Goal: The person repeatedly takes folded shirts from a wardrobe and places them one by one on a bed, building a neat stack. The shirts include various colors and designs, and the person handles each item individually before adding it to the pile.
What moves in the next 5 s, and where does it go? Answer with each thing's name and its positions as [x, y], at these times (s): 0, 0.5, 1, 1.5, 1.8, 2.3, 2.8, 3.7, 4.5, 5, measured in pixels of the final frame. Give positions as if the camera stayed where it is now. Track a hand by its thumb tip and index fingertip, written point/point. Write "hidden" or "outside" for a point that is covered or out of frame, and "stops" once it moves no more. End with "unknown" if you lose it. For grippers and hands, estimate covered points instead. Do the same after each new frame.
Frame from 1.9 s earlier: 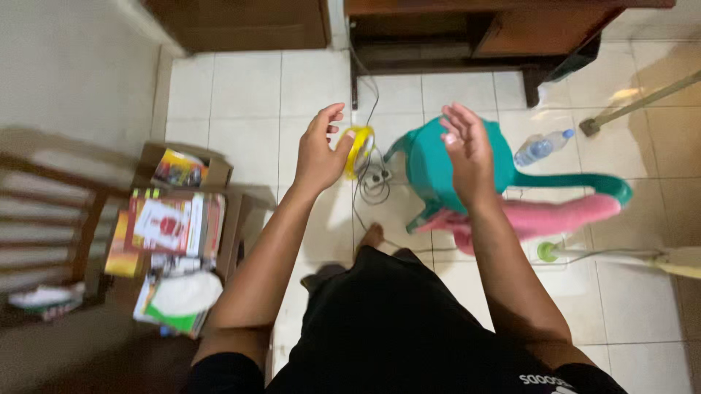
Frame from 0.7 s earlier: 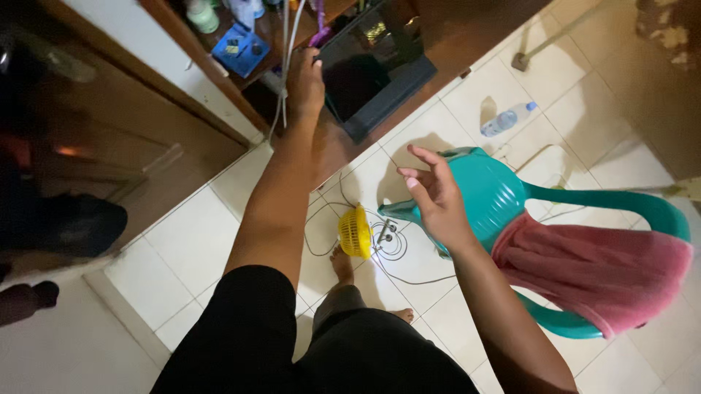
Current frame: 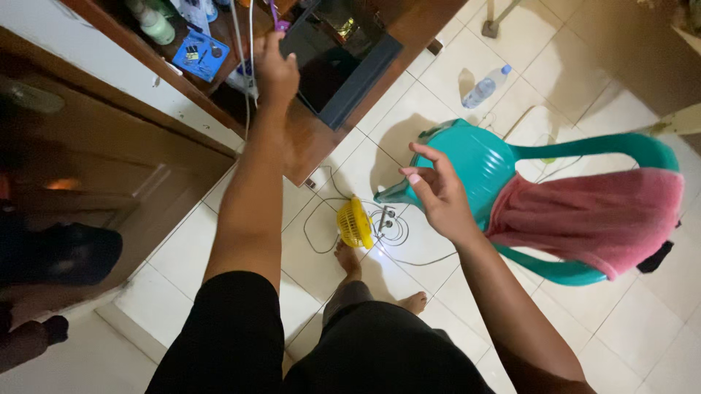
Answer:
left hand: [294, 53]/[287, 33] [615, 288]/[625, 266] outside outside outside outside outside outside outside outside
right hand: [412, 178]/[415, 149] [649, 328]/[672, 309] outside outside outside outside outside outside outside outside

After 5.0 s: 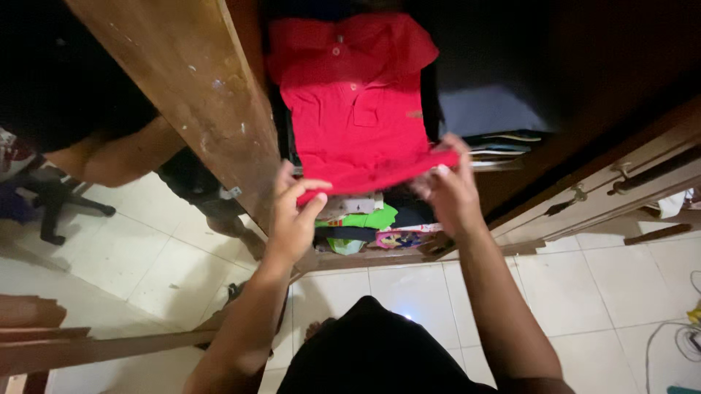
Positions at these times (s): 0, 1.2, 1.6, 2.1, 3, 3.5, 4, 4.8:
red polo shirt: [356, 107] [368, 163] [370, 200] [474, 319] outside outside hidden hidden
left hand: [321, 192]/[324, 176] [327, 197]/[332, 164] [325, 229]/[325, 190] [406, 303]/[428, 253] outside outside unknown
right hand: [440, 159]/[448, 130] [420, 177]/[423, 147] [419, 228]/[436, 191] [504, 380]/[569, 359] outside outside unknown

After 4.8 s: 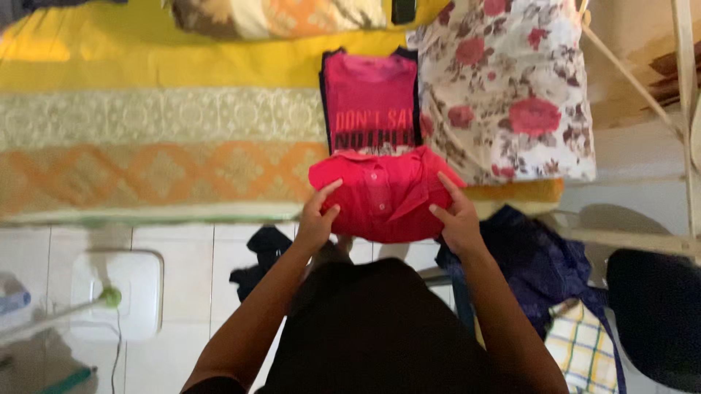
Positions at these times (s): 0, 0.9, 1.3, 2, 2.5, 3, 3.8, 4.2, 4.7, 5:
red polo shirt: [383, 197] [371, 87] [373, 83] [372, 93] [378, 95] [378, 106] hidden hidden hidden hidden
left hand: [337, 207]/[340, 181] [344, 119]/[324, 91] [346, 139]/[336, 118] [346, 149]/[334, 151] [341, 156]/[327, 153] [304, 217]/[290, 211] outside outside outside outside
right hand: [430, 209]/[437, 174] [400, 131]/[419, 99] [403, 144]/[414, 111] [406, 147]/[411, 145] [402, 157]/[404, 155] [367, 174]/[365, 166] outside outside outside outside

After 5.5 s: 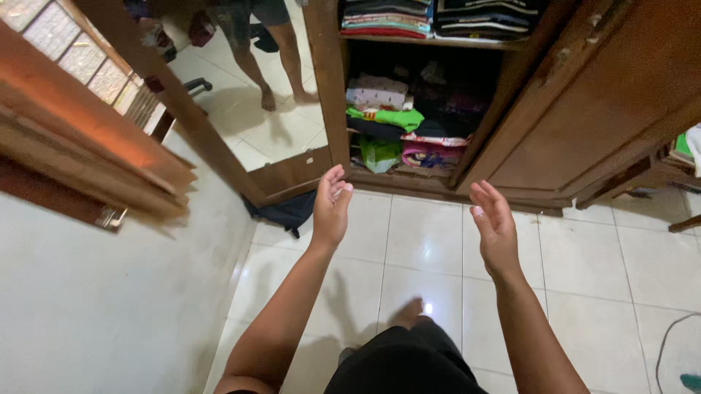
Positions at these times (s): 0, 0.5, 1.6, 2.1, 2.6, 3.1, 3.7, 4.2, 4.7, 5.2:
blue printed T-shirt: hidden outside outside outside outside [386, 10] [416, 16] [486, 142] outside outside
left hand: [348, 186]/[340, 167] [355, 90]/[345, 73] outside outside [363, 32]/[367, 13] [356, 36]/[364, 16] [380, 48]/[392, 27] [447, 139]/[480, 121] [482, 390]/outside outside
right hand: [475, 208]/[481, 182] [447, 82]/[447, 65] outside outside [440, 17]/outside [435, 30]/[434, 18] [445, 75]/[472, 60] [479, 220]/[530, 229] outside outside

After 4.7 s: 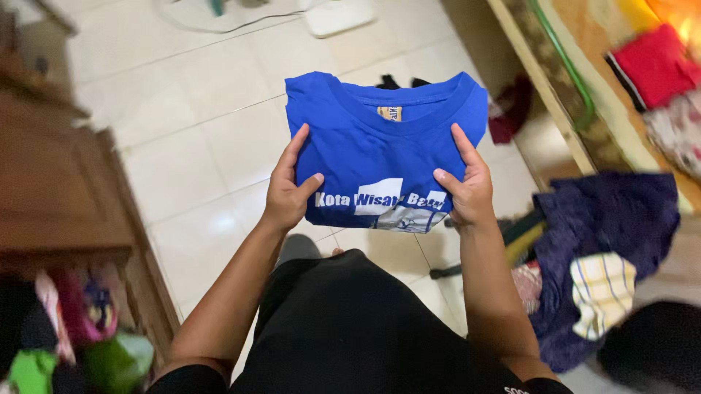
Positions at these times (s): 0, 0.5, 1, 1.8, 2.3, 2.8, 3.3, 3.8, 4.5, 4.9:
blue printed T-shirt: [381, 159] [483, 125] [558, 111] [626, 88] [643, 77] [620, 85] [616, 86] [633, 79] [630, 68] [630, 68]
left hand: [321, 177]/[306, 127] [459, 82]/[473, 44] [569, 41]/[593, 16] [642, 32]/[660, 17] [668, 24]/[674, 17] [630, 53]/[622, 52] [605, 64]/[595, 63] [617, 54]/[625, 39] outside [447, 4]/outside
right hand: [433, 174]/[450, 128] [540, 137]/[570, 111] [611, 119]/[641, 109] [679, 82]/[697, 77] outside [646, 94]/[662, 103] [636, 101]/[651, 109] [641, 101]/[644, 109] [633, 5]/[620, 1] outside

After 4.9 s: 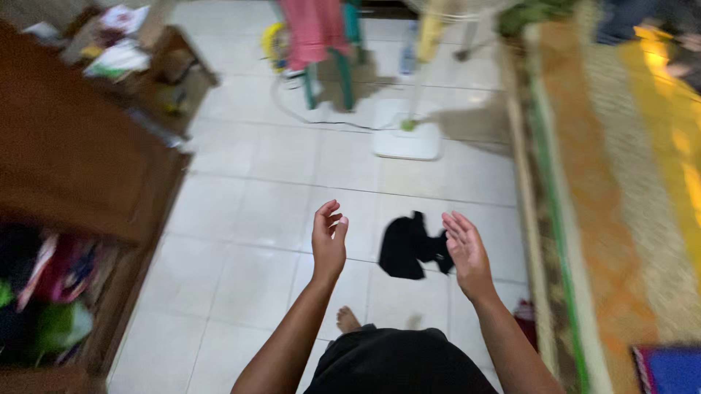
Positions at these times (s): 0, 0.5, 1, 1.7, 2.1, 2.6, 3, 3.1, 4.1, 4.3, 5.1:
left hand: [343, 220]/[335, 204] [126, 267]/[105, 261] [14, 341]/outside outside outside outside outside outside outside outside outside
right hand: [451, 239]/[454, 215] [218, 203]/[210, 185] [60, 223]/[31, 212] outside outside outside outside outside outside outside outside

